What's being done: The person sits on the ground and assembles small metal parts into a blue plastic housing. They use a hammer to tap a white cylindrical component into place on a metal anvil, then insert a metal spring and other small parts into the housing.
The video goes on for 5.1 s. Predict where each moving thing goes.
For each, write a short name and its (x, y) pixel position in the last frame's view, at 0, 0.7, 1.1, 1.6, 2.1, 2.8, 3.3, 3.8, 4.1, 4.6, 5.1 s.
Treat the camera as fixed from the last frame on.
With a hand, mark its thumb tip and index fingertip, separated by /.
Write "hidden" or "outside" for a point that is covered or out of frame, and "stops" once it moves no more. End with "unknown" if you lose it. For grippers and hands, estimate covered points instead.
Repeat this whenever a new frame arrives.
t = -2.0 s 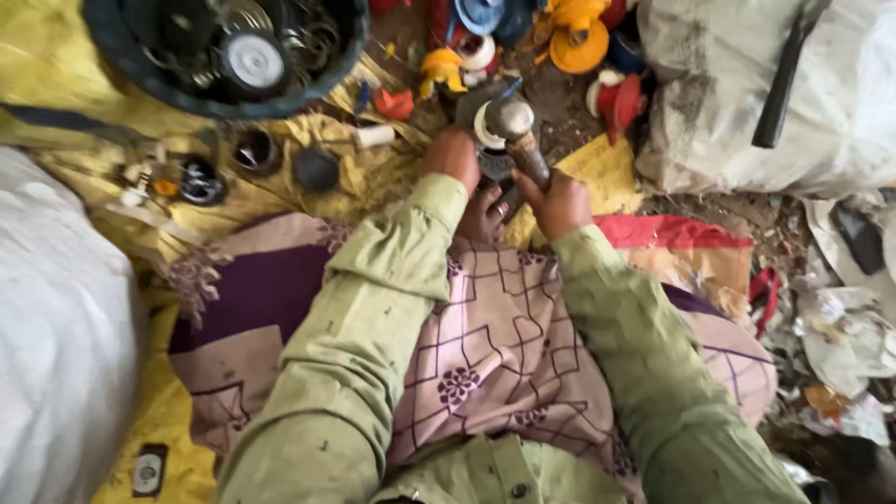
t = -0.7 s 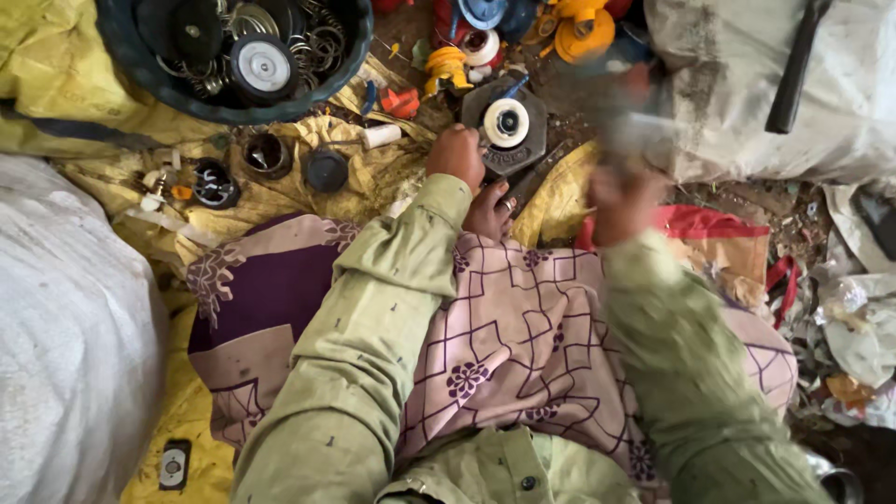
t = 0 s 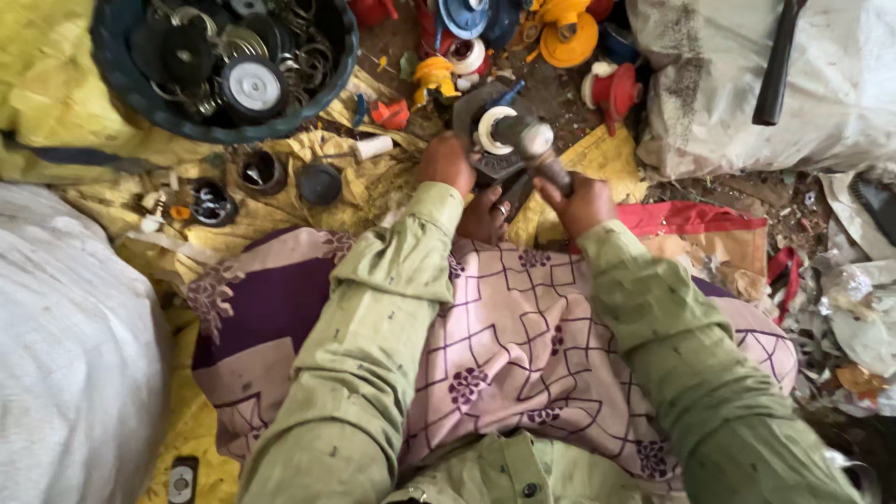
hammer with wooden handle: (538, 151) (553, 116) (731, 154) (686, 118) (628, 108) (625, 134) (526, 154) (533, 153) (575, 146) (699, 137) (659, 142)
blue regulator housing: (498, 115) (499, 122) (503, 128) (503, 118) (500, 118) (503, 118) (502, 112) (502, 110) (500, 121) (507, 121) (499, 141)
white plastic ring: (496, 129) (496, 129) (496, 129) (496, 129) (496, 129) (496, 129) (496, 129) (496, 129) (496, 129) (517, 132) (507, 138)
left hand: (468, 153)/(466, 150) (468, 148)/(467, 147) (469, 154)/(468, 153) (475, 153)/(468, 153) (477, 157)/(468, 156) (478, 158)/(469, 156) (480, 157)/(469, 155) (479, 156)/(465, 153) (482, 156)/(466, 143) (511, 156)/(514, 88) (495, 168)/(500, 96)
right hand: (543, 178)/(569, 185) (547, 153)/(554, 180) (611, 165)/(608, 176) (681, 158)/(651, 170) (618, 143)/(603, 173) (608, 170)/(601, 187) (533, 189)/(566, 198) (536, 182)/(568, 198) (568, 172)/(587, 191) (680, 171)/(644, 200) (643, 172)/(623, 198)

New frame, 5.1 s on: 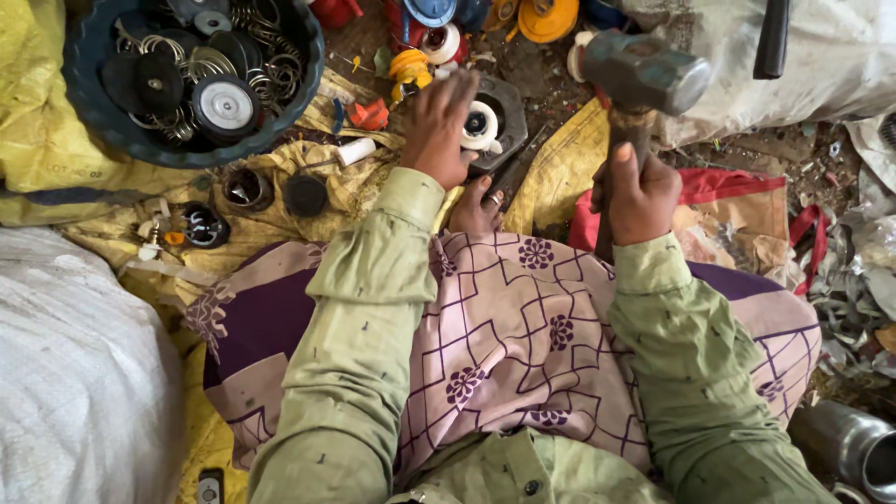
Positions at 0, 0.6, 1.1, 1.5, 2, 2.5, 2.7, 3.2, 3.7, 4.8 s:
hammer with wooden handle: (636, 109) (603, 136) (509, 145) (496, 145) (754, 153) (590, 122) (700, 136) (546, 154) (555, 163) (555, 163)
blue regulator housing: (476, 129) (471, 140) (469, 125) (470, 134) (469, 139) (475, 139) (473, 142) (445, 135) stops
white plastic ring: (477, 126) (466, 135) (464, 126) (463, 131) (467, 134) (475, 122) (472, 131) (416, 89) outside hidden
left hand: (476, 157)/(468, 83) (484, 167)/(459, 98) (489, 154)/(461, 90) (487, 161)/(460, 94) (486, 158)/(457, 94) (489, 159)/(454, 96) (493, 154)/(458, 95) (436, 102)/(427, 90) outside (341, 134)/(361, 133)
right hand: (624, 144)/(607, 173) (596, 169)/(590, 156) (529, 172)/(548, 181) (513, 169)/(541, 170) (621, 175)/(602, 158) (581, 152)/(578, 171) (668, 165)/(658, 147) (566, 186)/(598, 179) (580, 157)/(600, 161) (461, 286)/(463, 288)

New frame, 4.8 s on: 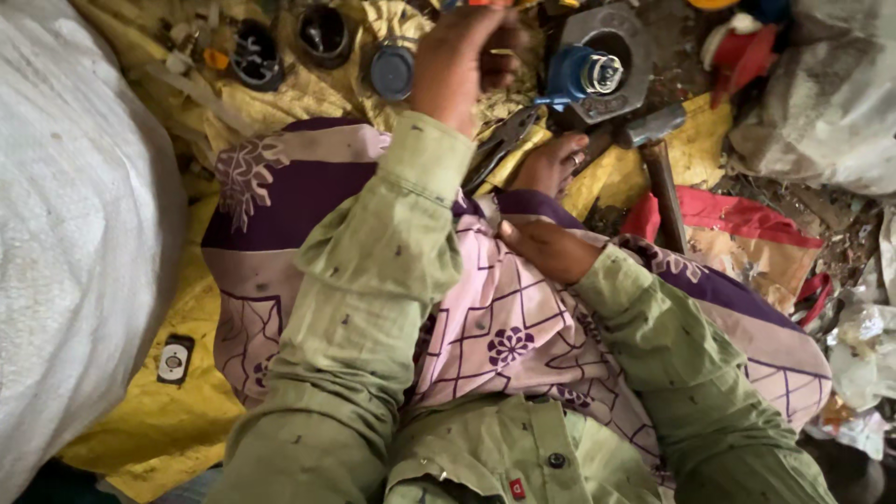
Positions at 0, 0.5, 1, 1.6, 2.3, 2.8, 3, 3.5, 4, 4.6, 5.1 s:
metal coil spring: (603, 73) (603, 73) (603, 73) (603, 73) (603, 73) (603, 73) (603, 73) (603, 73) (603, 73) (632, 67) (635, 74)
small blue fragment: outside outside outside outside outside (452, 12) (448, 17) (434, 34) (448, 40) stops
left hand: (489, 6)/(504, 16) outside/(515, 15) outside/(510, 8) outside outside outside outside outside outside stops
right hand: (504, 237)/(498, 239) (501, 233)/(504, 226) (494, 200)/(509, 180) (504, 175)/(533, 167) (502, 172)/(527, 166) (483, 35)/outside (479, 12)/outside (629, 18)/outside (589, 87)/(626, 36) (630, 81)/(662, 40) (635, 76)/(659, 46)

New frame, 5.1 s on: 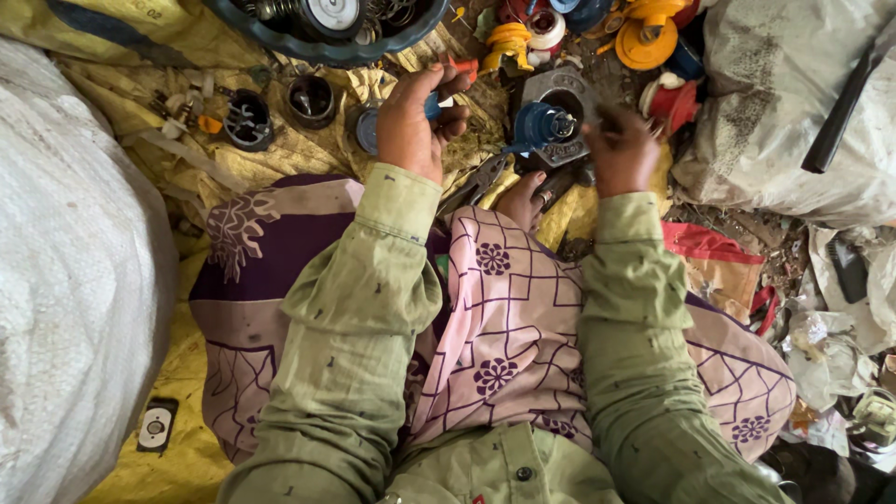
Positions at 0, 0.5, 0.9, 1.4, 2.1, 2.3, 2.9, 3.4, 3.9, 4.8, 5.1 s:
blue regulator housing: (536, 126) (536, 126) (536, 126) (532, 129) (655, 102) (660, 103) (628, 102) (652, 99) (609, 121) (629, 166) (651, 181)
metal coil spring: (588, 126) (581, 121) (575, 128) (643, 121) stops
small blue fragment: (431, 105) (439, 111) (450, 123) (451, 121) (452, 119) (450, 120) (444, 120) (448, 116) (460, 123) (377, 1) hidden
left hand: (430, 72)/(445, 71) (438, 76)/(458, 78) (444, 80)/(472, 83) (446, 85)/(468, 79) (444, 85)/(467, 84) (444, 85)/(465, 84) (441, 82)/(463, 79) (443, 80)/(465, 79) (452, 72)/(464, 66) outside outside
right hand: (588, 128)/(605, 104) (583, 117)/(589, 103) (556, 123)/(576, 87) (533, 158)/(516, 111) (648, 110)/(686, 97) (647, 113)/(697, 99) (603, 127)/(625, 107) (685, 117)/(647, 110) (654, 131)/(611, 120) (654, 161)/(625, 163) (679, 173)/(643, 172)

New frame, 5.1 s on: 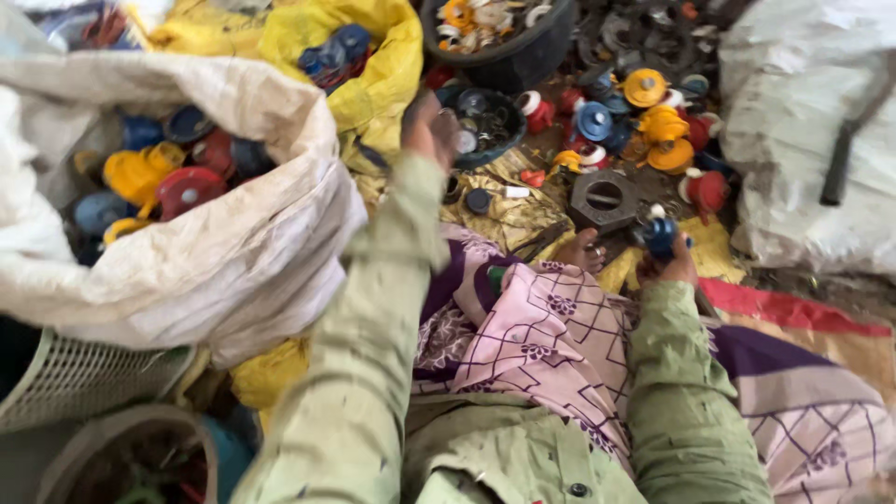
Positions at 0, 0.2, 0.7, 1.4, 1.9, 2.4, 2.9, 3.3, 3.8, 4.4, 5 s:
blue regulator housing: (658, 235) (640, 218) (587, 212) (589, 229) (598, 234) (621, 199) (569, 195) (557, 226) (549, 231) (575, 212) (559, 227)
left hand: (430, 100)/(440, 109) (524, 216)/(528, 219) (604, 236)/(576, 193) (589, 245)/(605, 186) (596, 256)/(640, 182) (569, 184)/(598, 186) (574, 205)/(586, 155) (560, 243)/(611, 170) (555, 238)/(602, 191) (614, 214)/(587, 148) (597, 239)/(576, 164)
right hand: (686, 229)/(663, 239) (672, 226)/(643, 228) (623, 221)/(587, 210) (636, 203)/(614, 233) (617, 206)/(612, 231) (686, 193)/(670, 219) (637, 232)/(602, 277) (595, 270)/(560, 234) (569, 298)/(555, 309) (616, 239)/(593, 264) (598, 236)/(586, 281)

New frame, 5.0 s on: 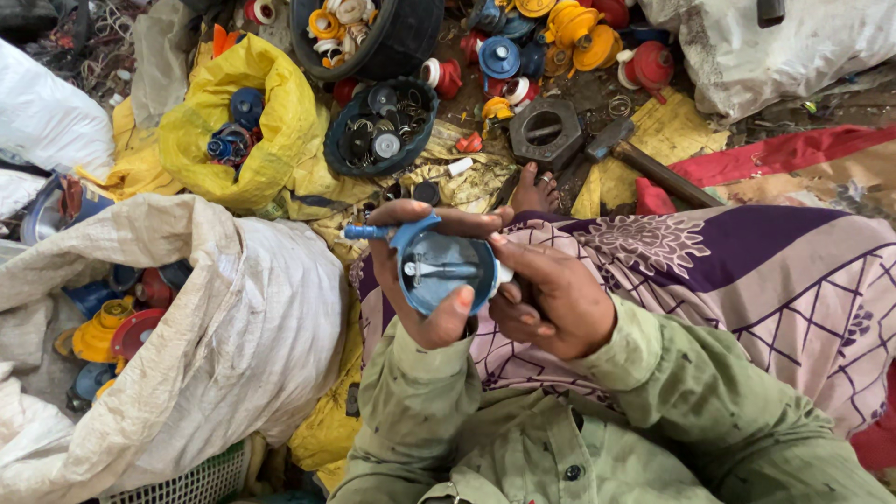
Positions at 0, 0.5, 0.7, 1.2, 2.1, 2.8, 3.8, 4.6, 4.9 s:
blue regulator housing: (445, 266) (452, 245) (433, 252) (452, 242) (451, 240) (444, 238) (441, 242) (452, 235) (468, 244)
left hand: (464, 284)/(417, 201) (468, 253)/(432, 186) (454, 264)/(418, 185) (474, 245)/(451, 183) (462, 240)/(432, 183) (443, 236)/(432, 186) (435, 233)/(430, 184) (456, 230)/(442, 177) (492, 248)/(452, 188)
right hand: (508, 236)/(516, 292) (492, 272)/(509, 254) (503, 259)/(490, 276) (488, 290)/(494, 280) (514, 243)/(505, 270) (506, 231)/(506, 271) (489, 259)/(503, 267) (499, 258)/(512, 258) (536, 267)/(517, 254)

